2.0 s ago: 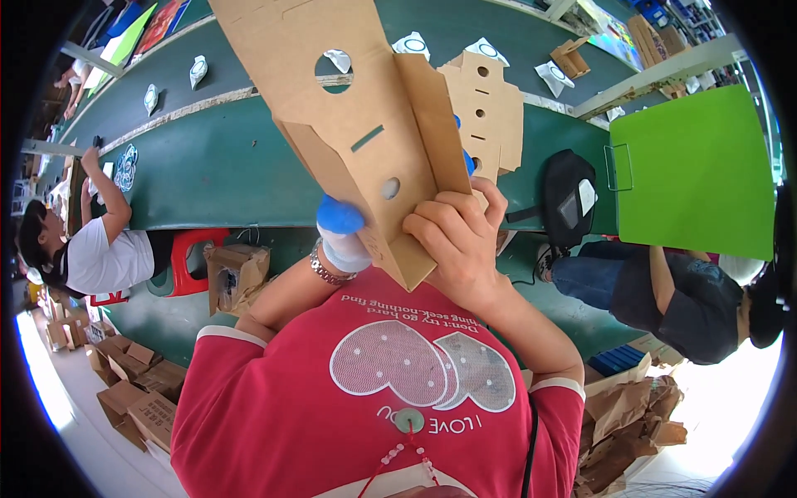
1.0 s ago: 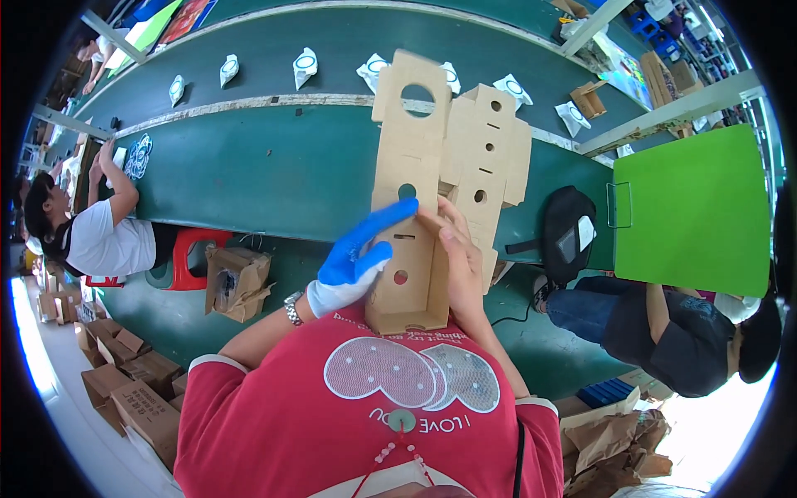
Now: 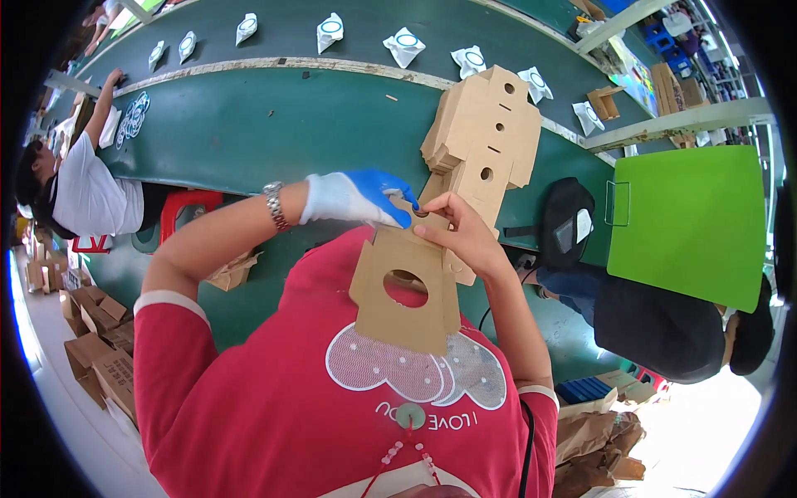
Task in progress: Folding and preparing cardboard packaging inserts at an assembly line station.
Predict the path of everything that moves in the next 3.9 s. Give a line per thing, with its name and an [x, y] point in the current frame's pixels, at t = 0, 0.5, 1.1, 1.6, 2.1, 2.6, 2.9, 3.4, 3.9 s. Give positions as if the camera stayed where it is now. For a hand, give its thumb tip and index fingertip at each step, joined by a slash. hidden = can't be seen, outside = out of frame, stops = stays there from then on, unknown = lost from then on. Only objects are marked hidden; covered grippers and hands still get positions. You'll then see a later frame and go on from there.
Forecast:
brown die-cut cardboard insert: [408, 268] [512, 157] [521, 181] [502, 203] [476, 210] [466, 209] [470, 183] [452, 25] hidden
left hand: [407, 221]/[409, 209] [413, 167]/[422, 119] [499, 219]/[518, 140] [465, 218]/[489, 157] [452, 198]/[465, 181] [462, 195]/[468, 182] [434, 198]/[442, 163] [420, 17]/[408, 17] [418, 223]/[434, 213]
right hand: [419, 228]/[425, 210] [506, 171]/[503, 177] [499, 190]/[508, 193] [485, 191]/[494, 185] [494, 213]/[489, 197] [477, 206]/[489, 201] [477, 193]/[490, 192] [524, 229]/[528, 227] [456, 246]/[498, 237]

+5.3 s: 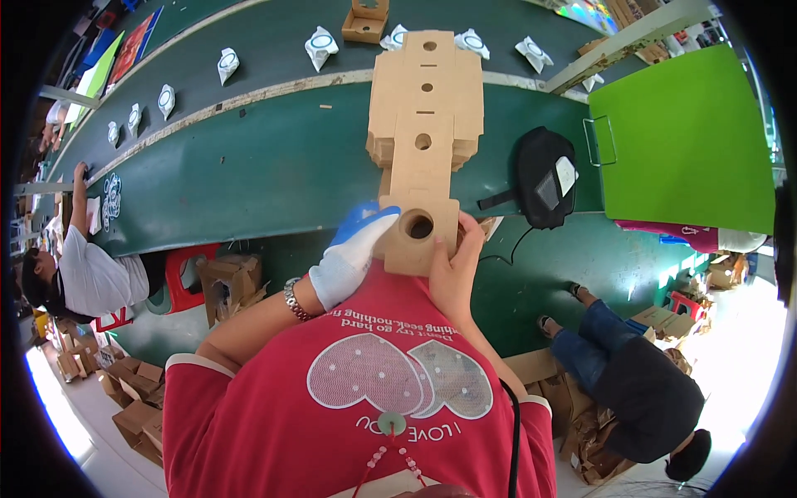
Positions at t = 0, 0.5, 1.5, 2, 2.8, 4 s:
brown die-cut cardboard insert: [423, 137] [392, 114] [362, 171] [350, 216] [365, 242] [350, 136]
left hand: [389, 240]/[401, 215] [396, 194]/[394, 214] [319, 153]/[330, 144] [333, 185]/[308, 123] [343, 174]/[338, 152] [374, 204]/[374, 145]
right hand: [437, 238]/[457, 215] [412, 198]/[405, 220] [431, 96]/[399, 91] [381, 178]/[380, 144] [409, 165]/[395, 164] [413, 152]/[418, 164]

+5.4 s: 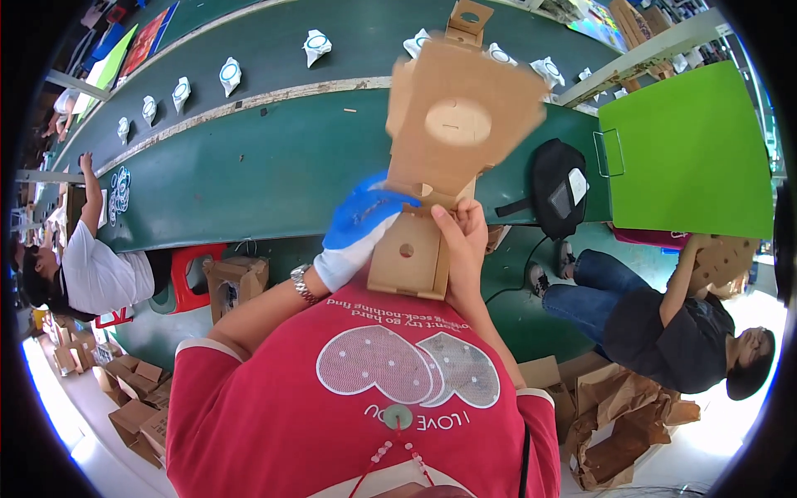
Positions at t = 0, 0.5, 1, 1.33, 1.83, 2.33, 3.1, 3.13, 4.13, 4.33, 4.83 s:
brown die-cut cardboard insert: [423, 212] [441, 276] [429, 266] [461, 171] [467, 174] [457, 185] [438, 218] [438, 219] [334, 36] [395, 42] [395, 42]
brown die-cut cardboard insert: [453, 124] [453, 124] [453, 124] [453, 124] [453, 124] [453, 124] [453, 124] [453, 124] [453, 124] [458, 119] [434, 111]
left hand: [398, 216]/[401, 187] [393, 206]/[416, 199] [428, 228]/[429, 202] [403, 168]/[401, 126] [473, 218]/[470, 144] [466, 218]/[456, 148] [427, 202]/[428, 185] [429, 200]/[429, 183] [311, 52]/[305, 53] [390, 111]/[386, 77] [422, 242]/[418, 194]
right hand: [437, 212]/[451, 209] [462, 249]/[445, 225] [433, 233]/[439, 216] [476, 180]/[484, 179] [467, 186]/[481, 189] [464, 185]/[477, 185] [455, 218]/[460, 193] [456, 214]/[460, 192] [494, 214]/[499, 209] [458, 229]/[493, 218] [486, 238]/[508, 228]

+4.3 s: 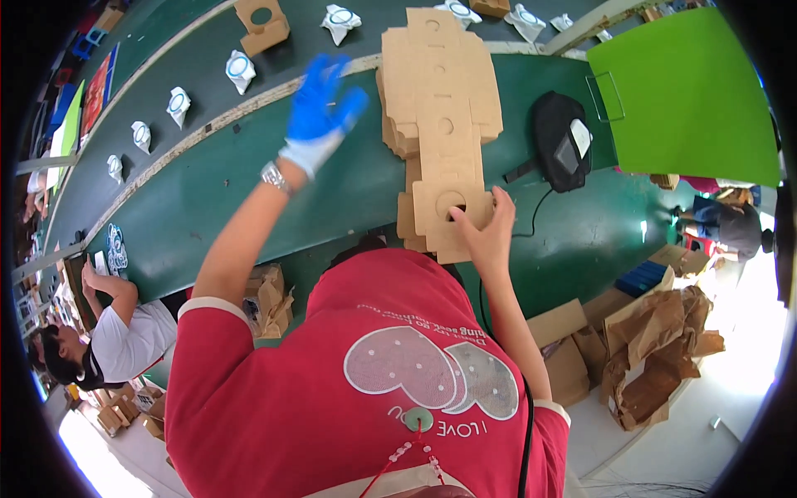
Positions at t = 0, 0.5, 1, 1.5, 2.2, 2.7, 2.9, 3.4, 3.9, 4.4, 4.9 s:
brown die-cut cardboard insert: [446, 122] [433, 128] [476, 128] [526, 139] [504, 214] [516, 290] [516, 314] [490, 304] [474, 307] [492, 152] [469, 224]
left hand: [360, 101]/[346, 65] [429, 237]/[413, 188] [437, 204]/[415, 183] [367, 140]/[425, 141] [430, 174]/[431, 157] [429, 210]/[451, 193] [441, 206]/[437, 185] [405, 225]/[404, 209] [432, 239]/[427, 227] [422, 176]/[409, 122] [449, 220]/[424, 158]
right hand: [463, 209]/[497, 189] [494, 215]/[515, 199] [469, 218]/[470, 204] [519, 194]/[520, 234] [526, 139]/[506, 103] [499, 237]/[491, 185] [515, 210]/[488, 212] [489, 185]/[469, 199] [446, 233]/[446, 205] [511, 141]/[500, 141] [499, 264]/[502, 164]

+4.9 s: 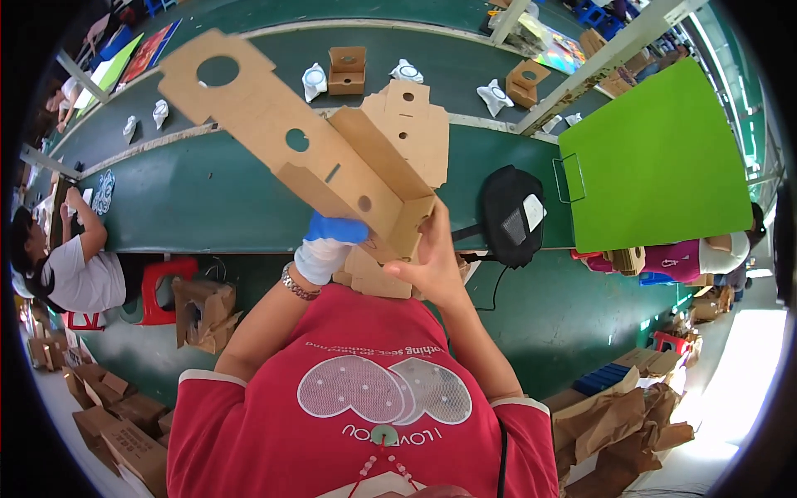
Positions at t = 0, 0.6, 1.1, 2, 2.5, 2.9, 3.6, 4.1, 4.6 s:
brown die-cut cardboard insert: [336, 174] [385, 210] [374, 230] [377, 256] [384, 286] [388, 204] [384, 199] [390, 205] [390, 234]
left hand: [359, 224]/[357, 176] [355, 222]/[354, 211] [355, 240]/[360, 223] [330, 238]/[344, 234] [376, 261]/[370, 234] [355, 240]/[342, 187] [407, 231]/[378, 170] [412, 237]/[382, 178] [374, 235]/[377, 183]
right hand: [387, 262]/[417, 187] [404, 224]/[408, 196] [393, 237]/[387, 236] [407, 238]/[384, 239] [377, 259]/[374, 237] [410, 198]/[422, 193] [407, 208]/[419, 201] [406, 206]/[418, 201] [396, 212]/[394, 204]

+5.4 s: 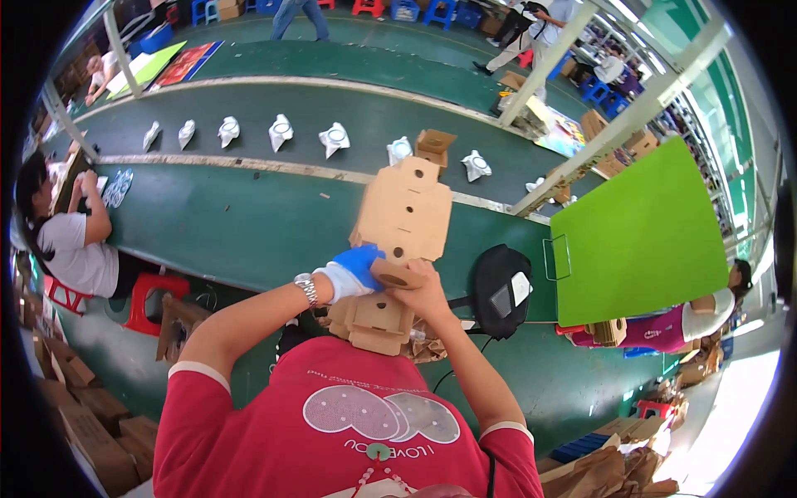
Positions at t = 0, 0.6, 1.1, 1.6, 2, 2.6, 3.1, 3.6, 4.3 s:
brown die-cut cardboard insert: [389, 296] [388, 265] [386, 118] [393, 126] stops
brown die-cut cardboard insert: [402, 237] [402, 237] [402, 237] [402, 237] [393, 239] [394, 213] [342, 218] [367, 292] [345, 324]
left hand: [386, 287]/[378, 271] [369, 274]/[365, 244] [356, 131]/[358, 132] [335, 235]/[335, 238] [382, 312]/[351, 280] [381, 281]/[388, 280] [292, 178]/[321, 180] [354, 272]/[350, 245] [349, 265]/[349, 235]
right hand: [389, 290]/[398, 276] [403, 268]/[406, 255] [443, 273]/[447, 268] [396, 313]/[417, 305] [384, 314]/[419, 294] [387, 289]/[388, 282] [375, 278]/[373, 304] [413, 237]/[408, 223] [403, 267]/[379, 268]

